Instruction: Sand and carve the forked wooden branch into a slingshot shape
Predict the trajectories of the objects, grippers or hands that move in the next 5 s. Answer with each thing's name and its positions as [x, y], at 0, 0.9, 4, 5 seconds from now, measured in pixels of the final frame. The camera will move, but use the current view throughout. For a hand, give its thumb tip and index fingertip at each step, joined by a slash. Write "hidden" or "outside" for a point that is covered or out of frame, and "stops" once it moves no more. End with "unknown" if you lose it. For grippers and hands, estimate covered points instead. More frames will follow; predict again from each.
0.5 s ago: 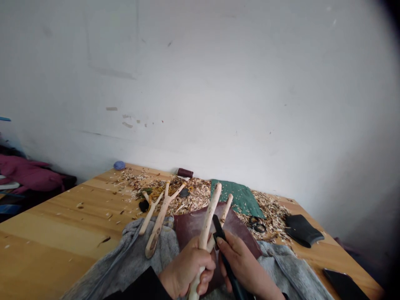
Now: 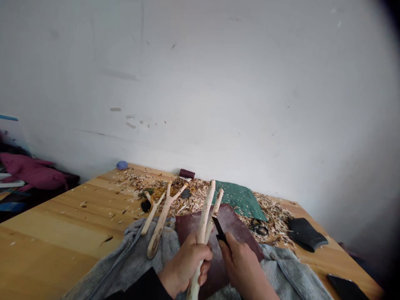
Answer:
pale forked wooden branch: [201, 242] [206, 246] [204, 243] [213, 246]
black and blue utility knife: [224, 241] [227, 256] [213, 241] [210, 228]
left hand: [211, 258]/[214, 239] [214, 267]/[215, 255] [217, 255]/[214, 247] [216, 267]/[219, 240]
right hand: [223, 242]/[221, 249] [217, 239]/[213, 249] [219, 249]/[216, 236] [225, 247]/[218, 241]

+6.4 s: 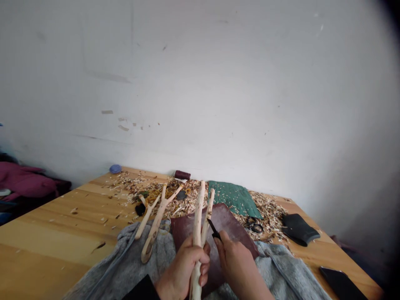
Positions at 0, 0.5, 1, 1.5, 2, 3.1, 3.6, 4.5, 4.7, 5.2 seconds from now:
pale forked wooden branch: [198, 242] [205, 246] [195, 242] [199, 244] [196, 244] [184, 239] stops
black and blue utility knife: [216, 235] [224, 253] [216, 238] [212, 235] [220, 232] [225, 229] [219, 241] [215, 251] [215, 248] [212, 242]
left hand: [206, 260]/[205, 246] [207, 278]/[210, 258] [203, 261]/[203, 246] [209, 260]/[203, 248] [203, 248]/[204, 256] [185, 248]/[186, 231] [207, 228]/[205, 224] [205, 232]/[198, 238] [205, 233]/[199, 239] [200, 228]/[199, 234]
right hand: [219, 240]/[218, 247] [217, 237]/[212, 249] [218, 244]/[217, 250] [224, 244]/[218, 239] [219, 236]/[219, 232] [228, 233]/[224, 223] [217, 242]/[214, 245] [216, 266]/[210, 251] [210, 252]/[206, 236] [215, 245]/[210, 238]

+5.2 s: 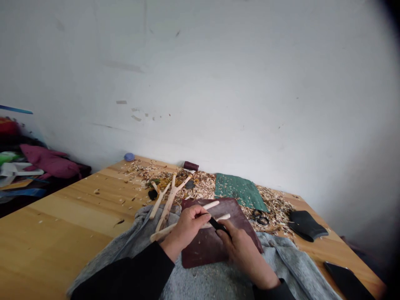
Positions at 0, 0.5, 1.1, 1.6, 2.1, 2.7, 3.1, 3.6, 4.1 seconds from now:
black and blue utility knife: [219, 227] [217, 226] [216, 226] [212, 225] [217, 228] [214, 226] stops
left hand: [209, 214]/[208, 219] [192, 226]/[189, 221] [190, 228]/[188, 225] [189, 230]/[189, 226] [191, 226]/[190, 223] [188, 228]/[189, 226] [186, 229]/[189, 226] [191, 226]/[188, 224] [191, 229]/[190, 223]
right hand: [222, 230]/[217, 224] [226, 234]/[216, 219] [229, 237]/[215, 219] [226, 236]/[214, 222] [224, 232]/[216, 219] [232, 240]/[215, 221] [231, 240]/[215, 220] [230, 240]/[215, 223] [223, 236]/[211, 222]

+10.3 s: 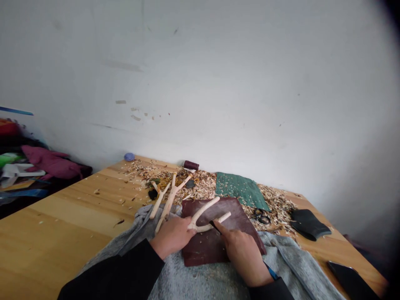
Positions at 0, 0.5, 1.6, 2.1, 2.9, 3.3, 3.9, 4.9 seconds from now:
pale forked wooden branch: [193, 224] [193, 223] [198, 221] [199, 222] [200, 219] [200, 219] [199, 219] hidden
black and blue utility knife: [216, 227] [219, 222] [216, 215] [215, 216] [220, 215] [220, 214] [214, 219] [228, 216]
left hand: [193, 230]/[191, 229] [193, 228]/[190, 222] [205, 231]/[207, 216] [208, 227]/[209, 217] [207, 226]/[206, 226] [206, 223]/[203, 223] [205, 221]/[202, 223] unknown
right hand: [229, 237]/[215, 222] [228, 232]/[217, 216] [233, 232]/[221, 215] [231, 230]/[219, 215] [235, 228]/[224, 213] [235, 227]/[225, 212] [232, 228]/[221, 214] [229, 220]/[227, 222]

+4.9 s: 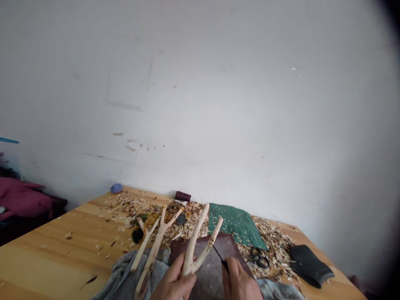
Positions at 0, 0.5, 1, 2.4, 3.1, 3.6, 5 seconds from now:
pale forked wooden branch: hidden [189, 264] [183, 276] [185, 280] [185, 278] [185, 276] [189, 277]
black and blue utility knife: [224, 262] [234, 263] [245, 264] [218, 285] stops

